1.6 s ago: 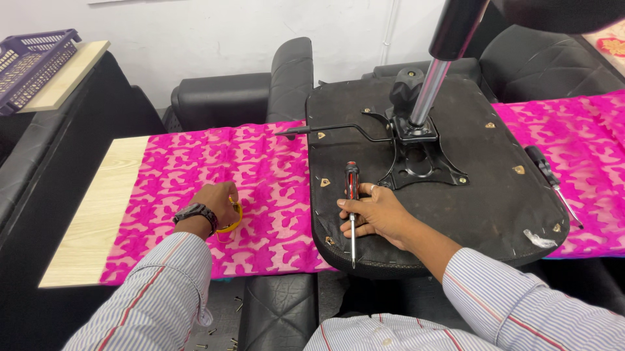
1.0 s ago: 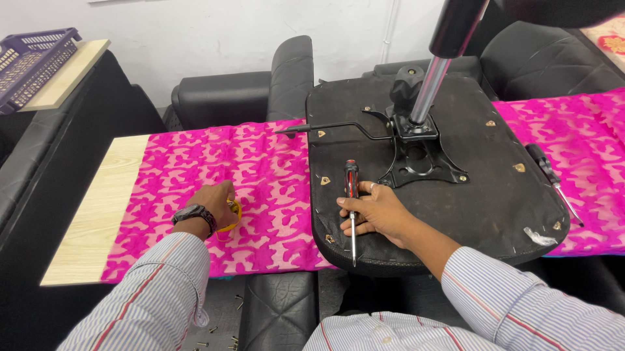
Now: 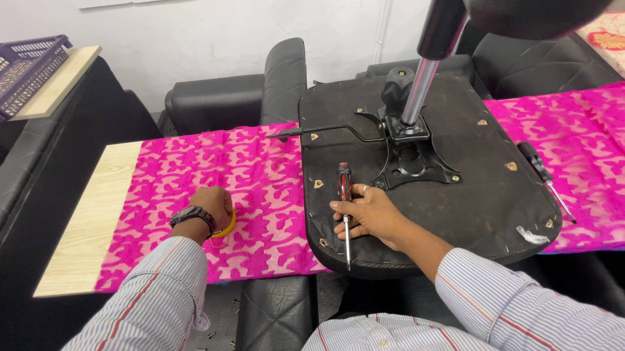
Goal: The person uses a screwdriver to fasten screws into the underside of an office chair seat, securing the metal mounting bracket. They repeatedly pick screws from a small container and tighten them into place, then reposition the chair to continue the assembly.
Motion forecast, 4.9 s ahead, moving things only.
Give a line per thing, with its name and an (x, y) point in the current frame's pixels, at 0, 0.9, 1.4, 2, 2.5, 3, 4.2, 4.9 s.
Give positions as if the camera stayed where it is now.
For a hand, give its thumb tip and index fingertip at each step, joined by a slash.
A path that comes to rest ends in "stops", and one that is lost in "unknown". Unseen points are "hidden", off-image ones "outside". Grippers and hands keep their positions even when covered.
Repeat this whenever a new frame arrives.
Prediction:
red and black screwdriver: (348, 207) (350, 209) (346, 210) (375, 193) (387, 192) (386, 190) (378, 183) (361, 183)
small metal screw: hidden hidden hidden (323, 221) (326, 208) (321, 200) (317, 189) (303, 188)
left hand: (225, 217)/(227, 212) (226, 210)/(224, 207) (275, 184)/(273, 174) (310, 213)/(308, 215) (316, 202)/(314, 205) (312, 192)/(314, 199) (306, 179)/(314, 182) (289, 178)/(303, 177)

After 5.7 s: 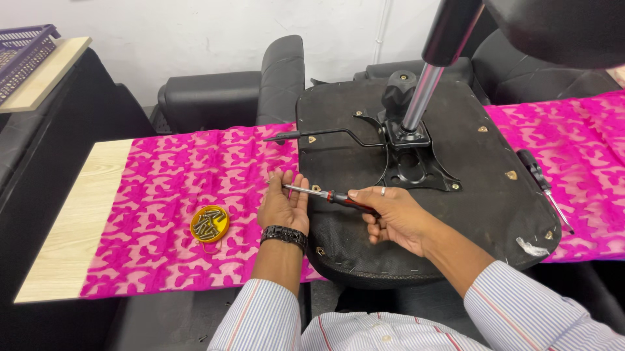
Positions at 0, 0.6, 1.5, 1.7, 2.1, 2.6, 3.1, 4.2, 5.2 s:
red and black screwdriver: (342, 199) (402, 189) (393, 209) (391, 210) (391, 212) (387, 209) (370, 206) (345, 212) (317, 210)
small metal screw: (284, 185) (299, 209) (323, 247) stops
left hand: (276, 172)/(281, 171) (324, 208)/(322, 209) (319, 241)/(313, 249) (323, 241)/(319, 251) (329, 246)/(319, 252) (327, 258)/(323, 250) (327, 253)/(320, 247) stops
right hand: (353, 196)/(356, 206) (421, 167)/(427, 183) (406, 187)/(415, 204) (404, 190)/(411, 204) (402, 191)/(406, 206) (397, 191)/(404, 206) (362, 192)/(369, 197) (329, 206)/(345, 208) (310, 216)/(308, 159)

